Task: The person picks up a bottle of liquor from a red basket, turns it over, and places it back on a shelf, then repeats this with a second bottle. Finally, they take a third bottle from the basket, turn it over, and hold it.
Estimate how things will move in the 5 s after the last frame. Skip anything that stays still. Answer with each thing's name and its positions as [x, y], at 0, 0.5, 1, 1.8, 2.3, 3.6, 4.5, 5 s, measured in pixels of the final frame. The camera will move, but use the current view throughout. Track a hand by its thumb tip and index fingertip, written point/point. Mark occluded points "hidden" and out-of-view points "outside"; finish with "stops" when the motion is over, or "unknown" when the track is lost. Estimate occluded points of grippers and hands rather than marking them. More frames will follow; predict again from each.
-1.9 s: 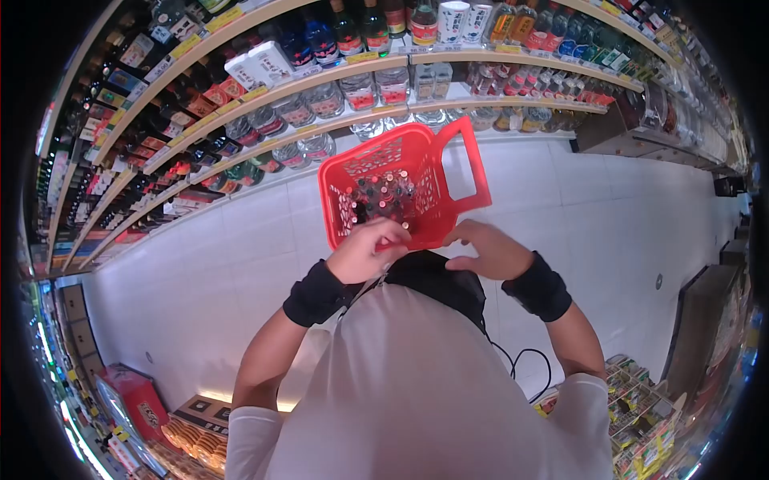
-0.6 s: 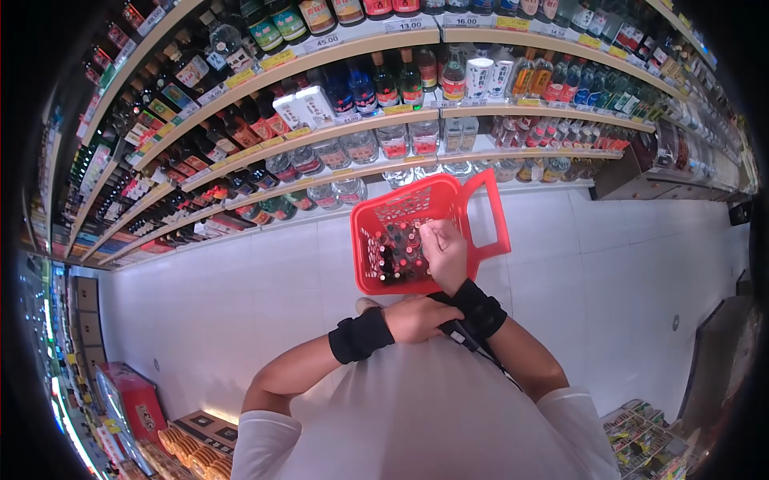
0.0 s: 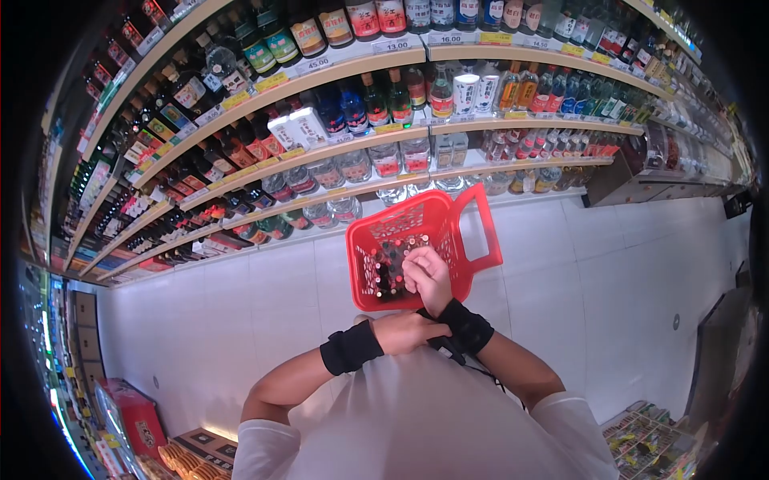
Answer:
left hand: [424, 342]/[447, 333] [426, 343]/[444, 332] [412, 332]/[434, 316] [321, 256]/[334, 264] [355, 265]/[356, 266] [424, 319]/[428, 315] [405, 317]/[405, 317] [409, 310]/[403, 314]
right hand: [407, 264]/[410, 260] [415, 261]/[419, 260] [401, 262]/[405, 259] [378, 356]/[352, 344] [396, 343]/[370, 335] [449, 317]/[448, 315] [448, 316]/[434, 313] [453, 304]/[443, 301]

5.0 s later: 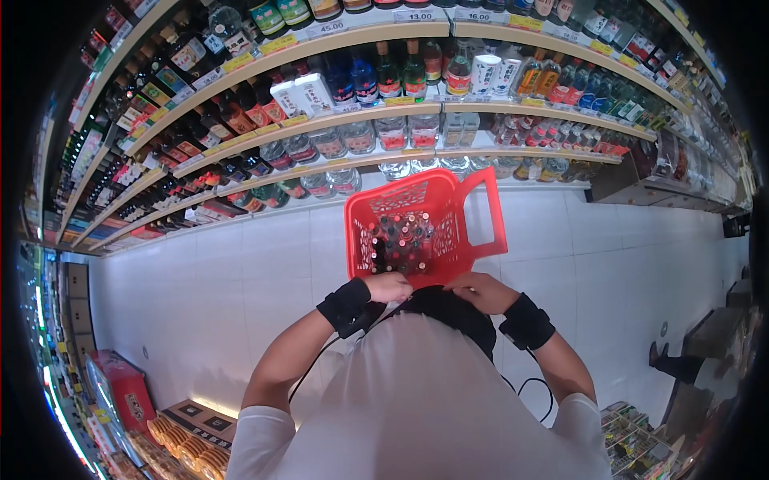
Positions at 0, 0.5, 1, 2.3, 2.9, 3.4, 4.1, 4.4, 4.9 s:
left hand: [411, 296]/[404, 299] [487, 298]/[476, 301] [498, 324]/[494, 319] [452, 322]/[453, 319] [244, 288]/[244, 296] [217, 302]/[217, 316] [213, 292]/[220, 307] [233, 297]/[233, 292] [268, 270]/[269, 268]
right hand: [459, 293]/[448, 290] [488, 318]/[485, 297] [498, 331]/[492, 308] [452, 332]/[450, 327] [382, 361]/[387, 363] [359, 364]/[369, 371] [375, 288]/[379, 305] [392, 286]/[383, 292] [424, 267]/[419, 274]

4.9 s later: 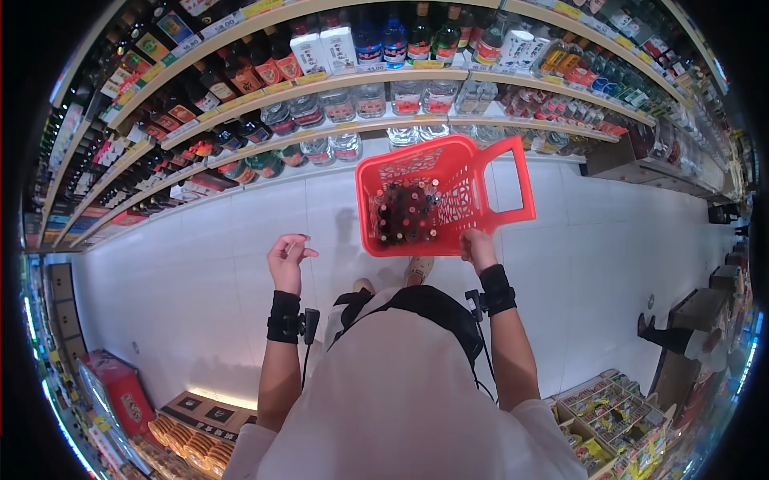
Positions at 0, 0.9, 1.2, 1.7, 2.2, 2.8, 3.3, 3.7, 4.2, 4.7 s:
clear liquor bottle with red cap and red-white label: hidden hidden hidden hidden hidden [379, 188] [383, 169] [421, 150] [498, 113] [514, 44]
left hand: [300, 241]/[301, 238] [314, 179]/[311, 201] [327, 188]/[319, 200] [327, 209]/[320, 215] [327, 215]/[320, 219] [330, 205]/[325, 210] [344, 197]/[346, 194] [390, 177]/[391, 151] [491, 168]/[481, 121] [529, 89]/[514, 63]
right hand: [466, 233]/[461, 239] [453, 217]/[453, 226] [425, 203]/[423, 213] [391, 200]/[391, 205] [375, 192]/[382, 192] [378, 191]/[383, 191] [395, 171]/[401, 169] [441, 138]/[448, 139] [536, 90]/[537, 62] [510, 137]/[528, 67]

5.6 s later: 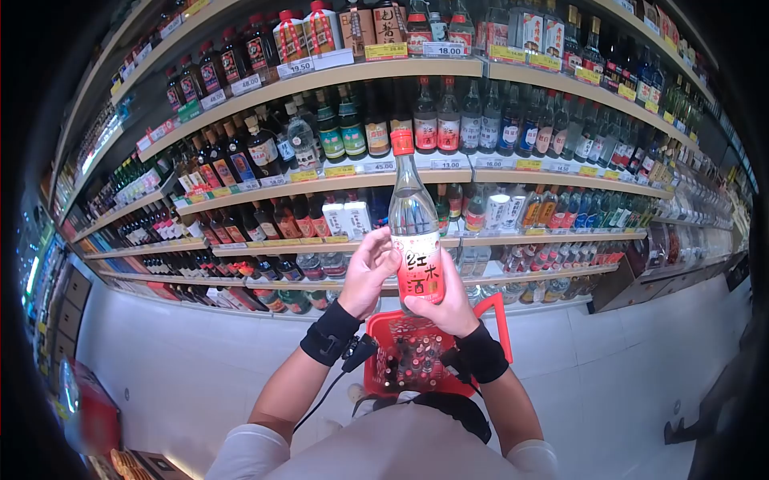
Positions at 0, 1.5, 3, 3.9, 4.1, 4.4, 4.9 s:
clear liquor bottle with red cap and red-white label: [415, 224] [414, 290] [424, 275] [404, 319] [405, 327] [412, 320] [467, 258]
left hand: [395, 249]/[398, 230] [423, 322]/[402, 270] [412, 314]/[421, 302] [397, 366]/[396, 339] [392, 371]/[388, 341] [407, 361]/[395, 329] [480, 289]/[454, 256]
right hand: [408, 299]/[427, 240] [399, 285]/[404, 286] [449, 229]/[437, 220] [391, 298]/[395, 292] [390, 305]/[394, 302] [392, 294]/[398, 289] [478, 227]/[475, 220]

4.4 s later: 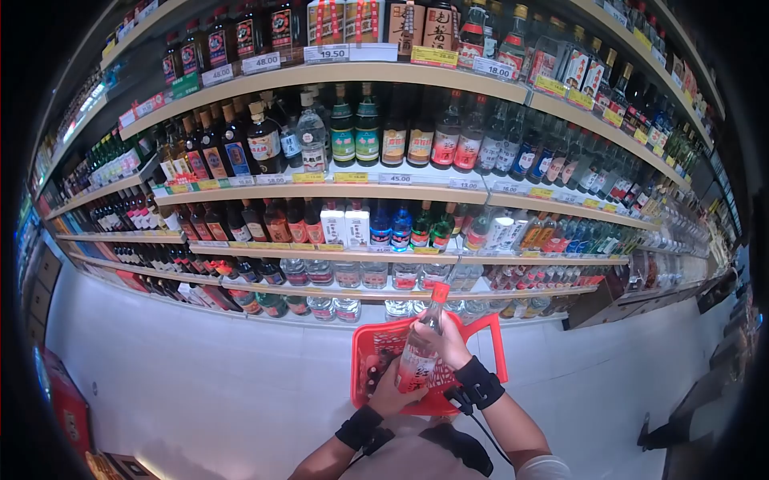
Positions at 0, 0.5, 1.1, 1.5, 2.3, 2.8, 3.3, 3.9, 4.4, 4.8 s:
clear liquor bottle with red cap and red-white label: [423, 344] [482, 284] [507, 173] [488, 149] [449, 145] stops
left hand: [427, 390]/[411, 357] [502, 321]/[479, 286] [490, 190]/[473, 172] [435, 210]/[434, 188] [435, 210]/[429, 187] [434, 208]/[430, 187] [435, 228]/[432, 208] [379, 333]/[380, 342] [342, 351]/[343, 365] [335, 385]/[338, 394]
right hand: [417, 325]/[420, 317] [508, 260]/[504, 252] [526, 163]/[535, 150] [492, 144]/[507, 129] [441, 135]/[464, 125] [448, 143]/[464, 123] [448, 144]/[466, 123] [451, 135]/[475, 118] [463, 283]/[466, 292] [468, 378]/[471, 382]

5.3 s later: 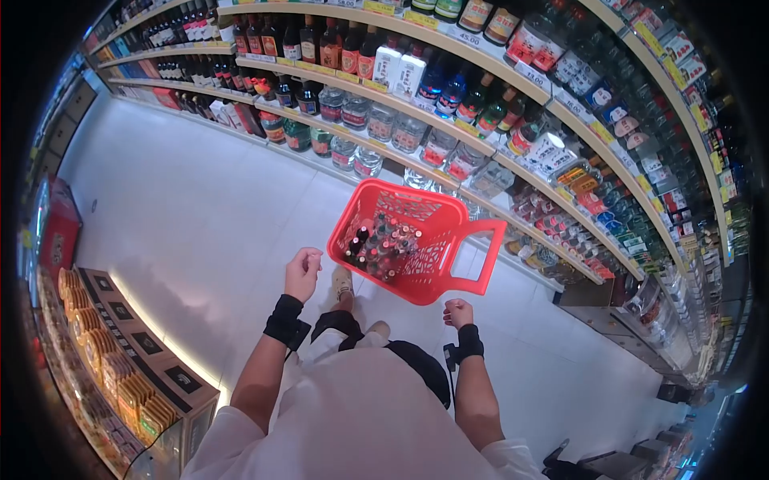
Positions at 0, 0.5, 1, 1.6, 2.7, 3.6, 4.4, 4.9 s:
clear liquor bottle with dark green cap and white label: hidden hidden hidden hidden [396, 258] [407, 237] [435, 178] [472, 141]
left hand: [316, 256]/[321, 257] [310, 283]/[314, 283] [286, 223]/[290, 224] [295, 232]/[298, 232] [346, 267]/[346, 265] [341, 237]/[342, 234] [411, 215]/[412, 176] [474, 204]/[467, 174]
right hand: [446, 303]/[446, 304] [436, 318]/[435, 319] [418, 302]/[418, 303] [399, 273]/[400, 276] [392, 251]/[399, 254] [414, 239]/[419, 241] [463, 155]/[467, 159] [504, 146]/[506, 119]

